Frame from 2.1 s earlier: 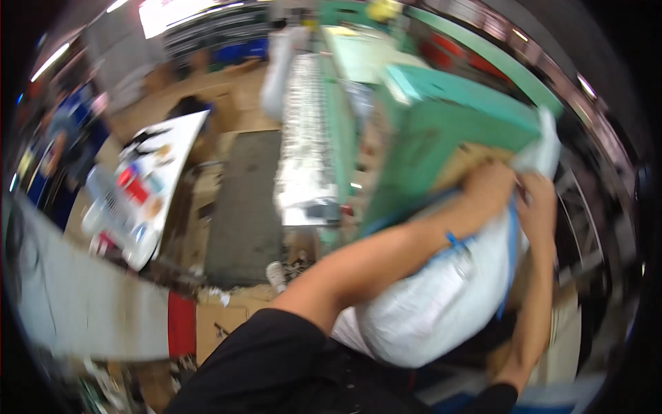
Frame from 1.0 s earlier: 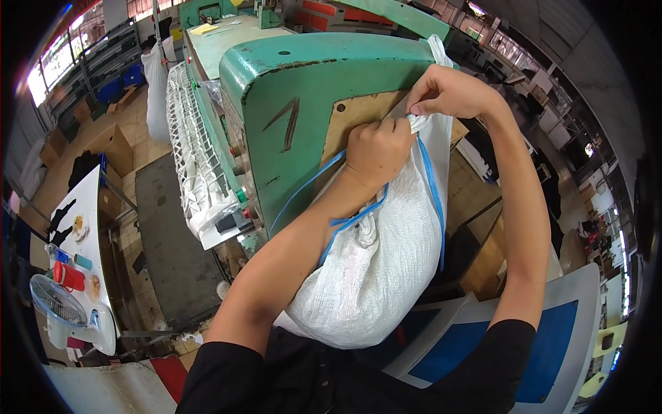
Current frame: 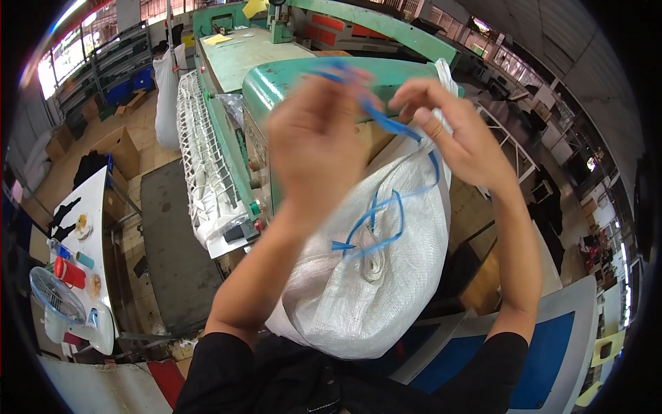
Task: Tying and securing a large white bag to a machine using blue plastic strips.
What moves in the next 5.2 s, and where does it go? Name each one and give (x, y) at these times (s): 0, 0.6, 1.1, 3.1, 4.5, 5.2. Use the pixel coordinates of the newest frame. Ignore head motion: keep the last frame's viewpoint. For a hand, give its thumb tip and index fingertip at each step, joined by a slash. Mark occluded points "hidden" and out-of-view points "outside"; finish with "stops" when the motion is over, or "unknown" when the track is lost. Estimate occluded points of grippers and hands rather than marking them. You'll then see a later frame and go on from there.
large white woven sack: (378, 264) (390, 283) (390, 283) (364, 265) (439, 197) (329, 295)
long blue plastic strip: (388, 122) (143, 197) (211, 226) (195, 238) (402, 107) (261, 136)
right hand: (419, 107)/(412, 96) (283, 189)/(268, 197) (381, 186)/(406, 218) (482, 156)/(484, 143) (479, 106)/(466, 107) (365, 213)/(375, 171)

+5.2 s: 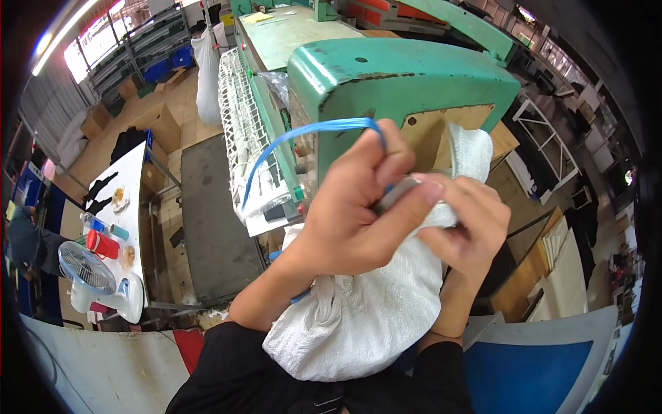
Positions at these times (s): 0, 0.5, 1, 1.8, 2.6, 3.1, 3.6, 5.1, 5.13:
large white woven sack: (362, 305) (355, 292) (361, 277) (343, 298) (393, 286) (371, 285) (354, 286) (334, 293) (332, 292)
long blue plastic strip: (300, 131) (223, 184) (244, 253) (266, 203) (328, 217) (307, 227) (288, 229) (308, 222) (306, 222)
left hand: (432, 198)/(390, 191) (331, 215)/(300, 189) (58, 221)/(63, 224) (323, 270)/(298, 198) (384, 229)/(393, 217) (379, 232)/(391, 209) (370, 237)/(384, 227) (371, 245)/(382, 249) (370, 249)/(381, 251)
right hand: (411, 221)/(427, 177) (434, 228)/(442, 219) (460, 239)/(454, 229) (385, 236)/(378, 224) (402, 207)/(399, 198) (389, 197)/(394, 193) (380, 210)/(387, 202) (385, 210)/(390, 206) (383, 216)/(390, 206)

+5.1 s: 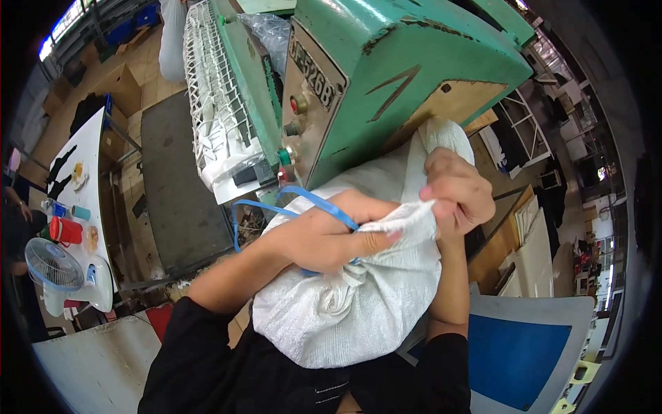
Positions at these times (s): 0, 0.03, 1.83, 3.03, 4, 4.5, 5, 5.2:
large white woven sack: (352, 290) (351, 290) (354, 264) (370, 283) (351, 279) (356, 270) (338, 259) (338, 259)
long blue plastic strip: (310, 199) (308, 199) (197, 205) (503, 181) (421, 253) (429, 212) (633, 211) outside
left hand: (397, 231)/(402, 232) (397, 236)/(403, 235) (73, 227)/(73, 233) (457, 216)/(458, 202) (410, 247)/(419, 244) (418, 209)/(426, 193) (602, 287)/(607, 212) unknown
right hand: (419, 190)/(420, 183) (420, 198)/(421, 184) (473, 208)/(481, 189) (458, 216)/(469, 201) (438, 227)/(440, 195) (449, 213)/(446, 210) unknown

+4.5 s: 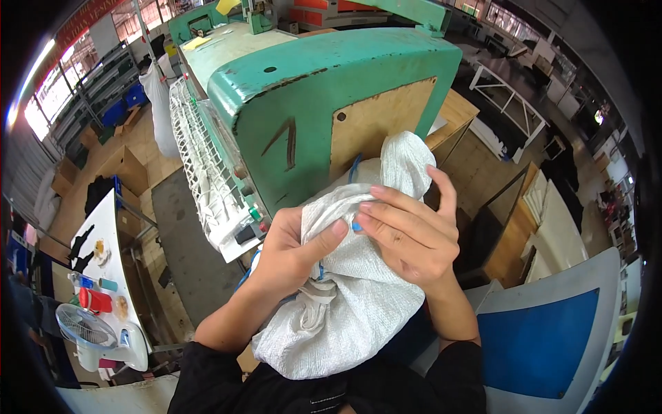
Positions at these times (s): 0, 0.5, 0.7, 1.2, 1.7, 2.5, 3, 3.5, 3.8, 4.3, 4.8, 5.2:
large white woven sack: (346, 295) (328, 288) (328, 288) (328, 288) (333, 307) (326, 287) (328, 290) (342, 293) (338, 294) (335, 308) (333, 316) (332, 321)
long blue plastic strip: (356, 226) (555, 120) (151, 141) hidden (150, 293) (186, 298) (170, 305) (230, 267) (233, 251) (249, 257) (252, 262) (252, 276)
left hand: (343, 226)/(353, 210) (453, 247)/(472, 149) unknown

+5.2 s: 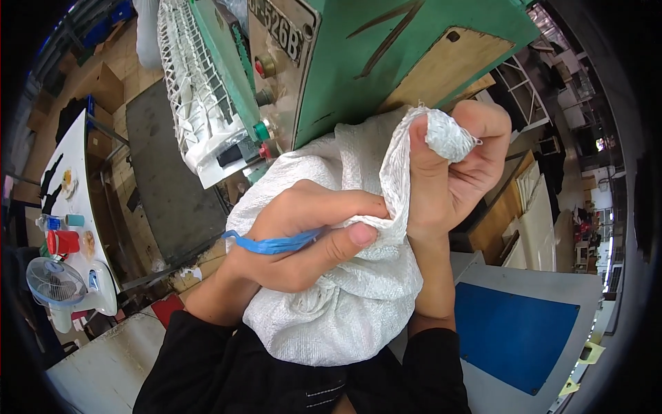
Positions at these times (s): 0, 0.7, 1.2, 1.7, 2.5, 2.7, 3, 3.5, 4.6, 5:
large white woven sack: (336, 279) (323, 272) (327, 272) (351, 275) (341, 248) (366, 253) (343, 238) (342, 239) (358, 263) (350, 272)
long blue plastic strip: (274, 244) (285, 206) (298, 216) (310, 200) (268, 196) (272, 207) (179, 253) (164, 184) (355, 284) (340, 284)
left hand: (372, 235)/(391, 215) (374, 205)/(388, 202) (398, 220)/(409, 197) (405, 216)/(400, 205) (380, 181)/(354, 156) (333, 212)/(319, 178) (23, 237)/(74, 251) unknown
right hand: (417, 128)/(453, 122) (415, 115)/(462, 127) (459, 104)/(502, 91) (431, 84)/(449, 61) (407, 157)/(409, 132) (424, 145)/(424, 122) (405, 129)/(402, 109) (394, 120)/(396, 87) (422, 182)/(423, 149) (418, 249)/(434, 197)

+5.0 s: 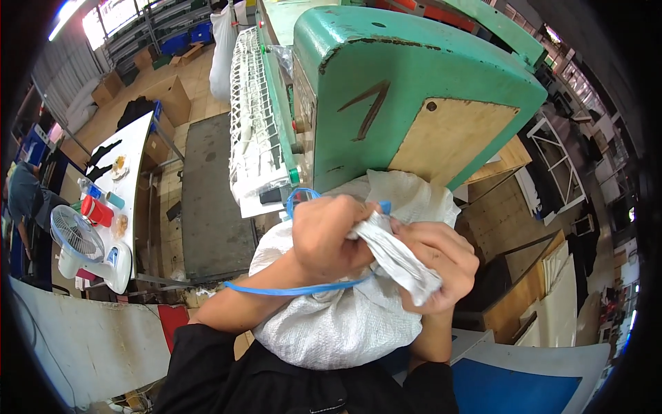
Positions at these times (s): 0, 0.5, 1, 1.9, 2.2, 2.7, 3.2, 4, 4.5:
large white woven sack: (341, 305) (353, 311) (351, 300) (342, 301) (341, 288) stops
long blue plastic strip: (316, 289) (311, 303) (307, 296) (288, 292) (164, 233) (105, 154) (141, 186) (94, 165) (123, 202)
left hand: (389, 222)/(369, 215) (384, 249)/(374, 237) (385, 234)/(368, 229) (377, 241)/(385, 222) (261, 309)/(339, 128) (67, 328)/(164, 163) unknown
right hand: (386, 277)/(398, 230) (416, 233)/(401, 239) (415, 232)/(395, 223) (435, 211)/(435, 199) unknown

